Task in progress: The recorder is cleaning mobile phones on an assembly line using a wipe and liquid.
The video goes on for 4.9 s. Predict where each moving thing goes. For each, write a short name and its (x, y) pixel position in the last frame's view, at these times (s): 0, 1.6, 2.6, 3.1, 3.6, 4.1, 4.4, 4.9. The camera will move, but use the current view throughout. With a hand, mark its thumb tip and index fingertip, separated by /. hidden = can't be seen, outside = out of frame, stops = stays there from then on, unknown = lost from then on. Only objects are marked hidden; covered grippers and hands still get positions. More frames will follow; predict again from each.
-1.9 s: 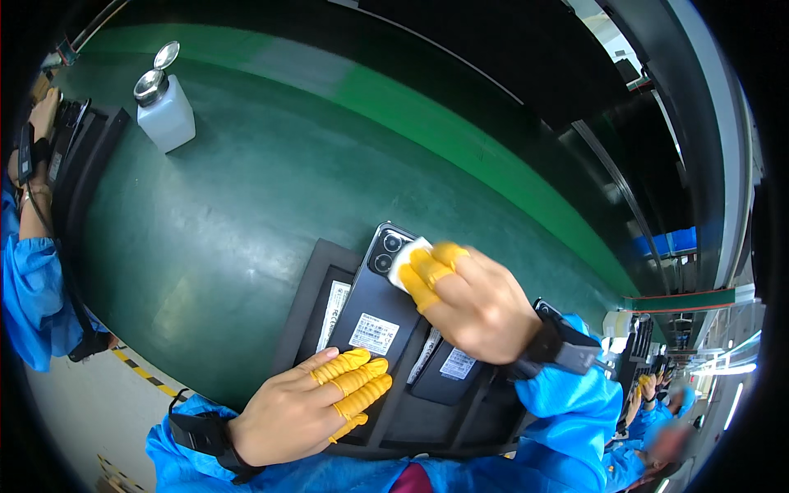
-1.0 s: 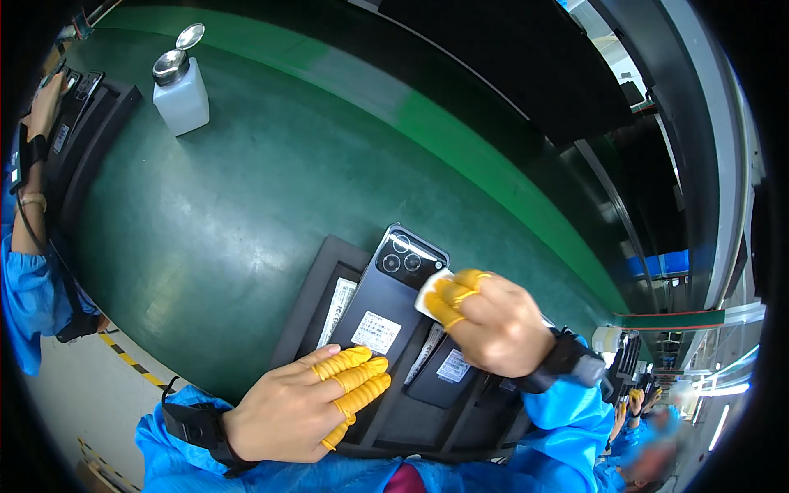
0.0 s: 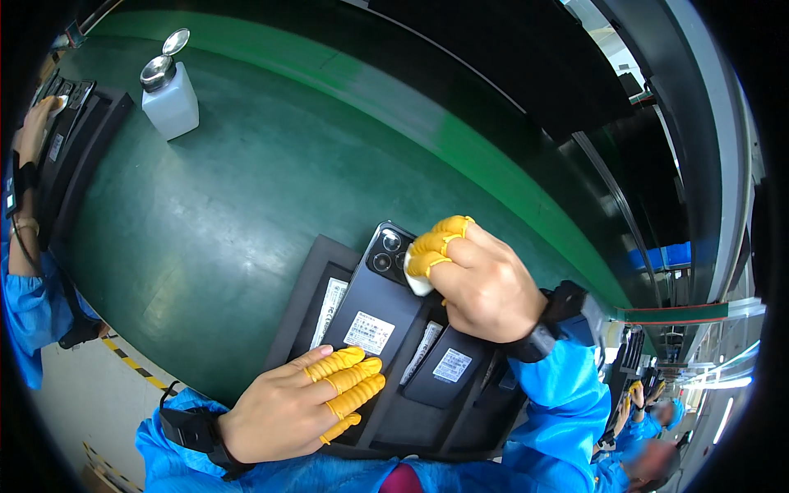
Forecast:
white cleaning wipe: (417, 274) (394, 319) (500, 297) (740, 211) (732, 196) hidden hidden hidden
dark gray smartphone: (374, 306) (382, 302) (384, 307) (384, 307) (384, 307) (384, 307) (384, 307) (376, 255)
dark gray smartphone: hidden (552, 361) (552, 361) (552, 361) (552, 361) (552, 361) (548, 370) (587, 434)
left hand: (355, 421)/(377, 382) (345, 413)/(370, 382) (351, 402)/(379, 374) (329, 378)/(352, 358) (326, 372)/(347, 349) (319, 374)/(348, 343) (329, 369)/(346, 332) (394, 229)/(359, 184)
right hand: (446, 292)/(430, 276) (424, 346)/(404, 326) (521, 318)/(510, 302) (737, 225)/(740, 207) (688, 294)/(705, 267) (549, 331)/(581, 315) (545, 314)/(582, 294) (538, 426)/(613, 394)

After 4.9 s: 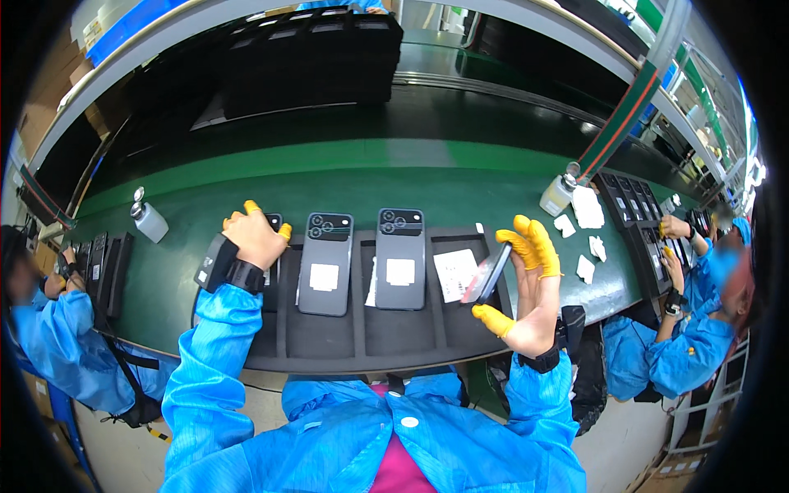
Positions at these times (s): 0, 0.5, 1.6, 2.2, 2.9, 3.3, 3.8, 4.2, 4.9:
dark gray smartphone: (274, 246) (257, 300) (235, 269) (223, 279) (232, 273) stops
dark gray smartphone: (325, 264) (325, 264) (325, 264) (325, 264) (325, 264) (342, 273) (338, 287) (321, 253) (321, 249)
dark gray smartphone: (401, 259) (401, 259) (401, 259) (401, 259) (405, 266) (398, 267) (396, 279) (396, 250) (411, 245)
dark gray smartphone: (488, 274) (480, 283) (498, 248) (466, 296) (457, 310) stops
left hand: (284, 229)/(252, 216) (285, 334)/(232, 253) (193, 263)/(240, 264) (218, 261)/(190, 229) (318, 233)/(278, 205) (365, 230)/(331, 202) (352, 334)/(355, 248) (323, 227)/(310, 187) (272, 206)/(301, 206)
right hand: (474, 309)/(526, 224) (472, 316)/(487, 263) (510, 231)/(520, 204) (452, 268)/(475, 232) (380, 228)/(399, 188) (389, 304)/(408, 190) (389, 324)/(386, 226) (387, 241)/(404, 174) (431, 203)/(421, 191)

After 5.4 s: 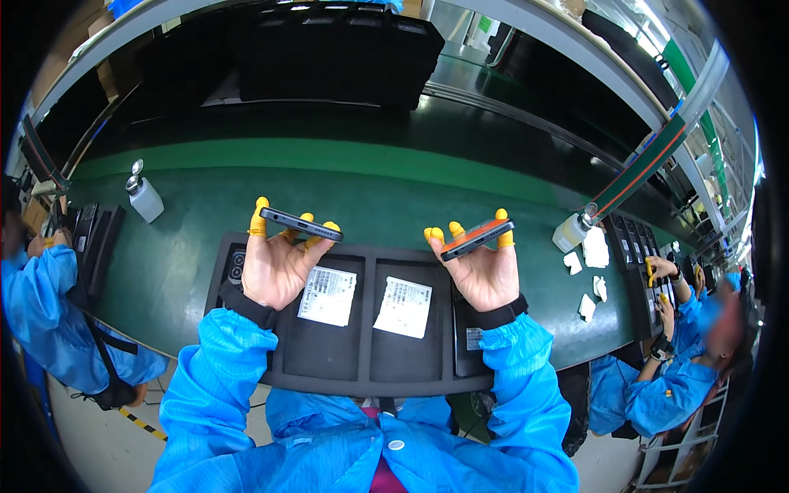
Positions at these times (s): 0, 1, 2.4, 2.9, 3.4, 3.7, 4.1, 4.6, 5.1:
dark gray smartphone: (302, 226) (339, 294) (535, 155) (535, 155) (535, 155) (535, 155) (535, 155) hidden hidden
dark gray smartphone: (477, 239) (412, 306) (557, 158) (557, 158) (557, 158) (557, 158) (557, 158) hidden hidden
black foam tray: (369, 318) (369, 318) (354, 257) (584, 178) stops
black foam tray: hidden hidden (352, 21) (352, 21) (348, 26) (345, 40) (325, 195) (367, 307) (365, 308)
gray smartphone with protective film: hidden hidden hidden hidden hidden hidden (224, 150) (256, 287) (254, 299)
gray smartphone with protective film: hidden hidden hidden hidden hidden hidden (286, 174) (334, 300) (331, 303)
gray smartphone with protective film: hidden hidden hidden (365, 25) (361, 26) (358, 38) (364, 202) (413, 304) (408, 305)
gray smartphone with protective film: hidden hidden hidden (412, 32) (407, 34) (411, 50) (434, 233) (474, 298) (474, 300)
clear plastic film: hidden hidden hidden hidden hidden hidden (429, 235) (474, 298) (474, 300)
left hand: (256, 201)/(306, 217) (360, 284)/(327, 232) (198, 269)/(193, 256) (389, 114)/(383, 102) (330, 44)/(336, 26) (318, 64)/(321, 45) (308, 271)/(330, 245) (311, 323)/(291, 277) (203, 294)/(192, 281)
right hand: (502, 214)/(458, 225) (389, 301)/(421, 240) (489, 289)/(504, 281) (479, 222)/(487, 201) (494, 277)/(495, 258) (496, 273)/(497, 252) (520, 273)/(523, 252) (513, 315)/(522, 295) (503, 322)/(517, 313)

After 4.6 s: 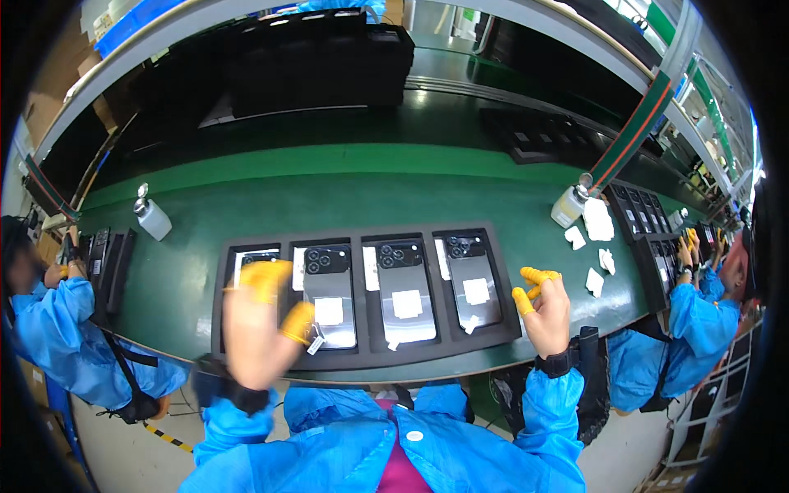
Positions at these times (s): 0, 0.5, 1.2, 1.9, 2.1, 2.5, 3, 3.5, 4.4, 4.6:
black foam tray: (361, 299) (362, 301) (375, 297) (385, 301) (374, 304) (378, 297) stops
gray smartphone with protective film: (254, 290) (255, 302) (264, 298) (266, 303) (267, 303) (272, 301) (277, 305) (274, 266) (268, 256) (268, 256)
gray smartphone with protective film: (329, 296) (327, 299) (341, 303) (347, 305) (342, 305) (346, 302) stops
gray smartphone with protective film: (406, 292) (405, 295) (424, 301) (433, 305) (425, 304) (426, 300) (426, 300) (426, 300) (415, 253) (417, 254)
gray smartphone with protective film: (473, 282) (474, 284) (495, 300) (504, 301) (493, 299) (493, 296) (491, 294) (483, 252) (481, 243) (481, 243)
clear plastic film: (473, 282) (474, 284) (495, 300) (504, 301) (493, 299) (493, 296) (492, 294) (484, 252) hidden hidden
left hand: (309, 319)/(286, 278) (212, 305)/(201, 294) (218, 300)/(207, 284) (227, 302)/(214, 284) (229, 299)/(217, 285) (279, 245)/(271, 236) (292, 246)/(284, 244) (294, 219)/(282, 207) (372, 256)/(352, 245) (381, 261)/(354, 244)
right hand: (515, 295)/(523, 273) (506, 304)/(520, 293) (522, 316)/(536, 304) (531, 317)/(543, 306) (521, 314)/(534, 303) (489, 243)/(497, 240) (463, 252)/(483, 236) (445, 216)/(466, 199) (388, 218)/(406, 199) (401, 208)/(419, 189)

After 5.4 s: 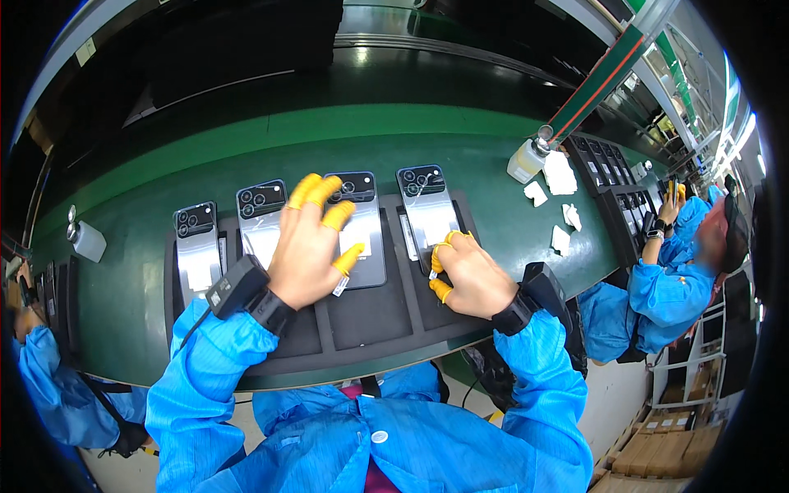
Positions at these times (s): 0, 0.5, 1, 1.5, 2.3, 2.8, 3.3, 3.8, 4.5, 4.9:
clear plastic film: (432, 222) (433, 218) (354, 215) (339, 216) (327, 213) stops
left hand: (352, 247)/(349, 209) (434, 329)/(439, 283) (417, 370)/(432, 321) (320, 362)/(327, 326) (347, 319)/(365, 288) (344, 319)/(363, 290) (331, 322)/(361, 290) (343, 328)/(361, 289) (344, 325)/(361, 287) (344, 321)/(362, 288)
right hand: (440, 281)/(440, 265) (456, 249)/(451, 246) (362, 257)/(361, 238) (332, 286)/(321, 266) (331, 254)/(328, 255) stops

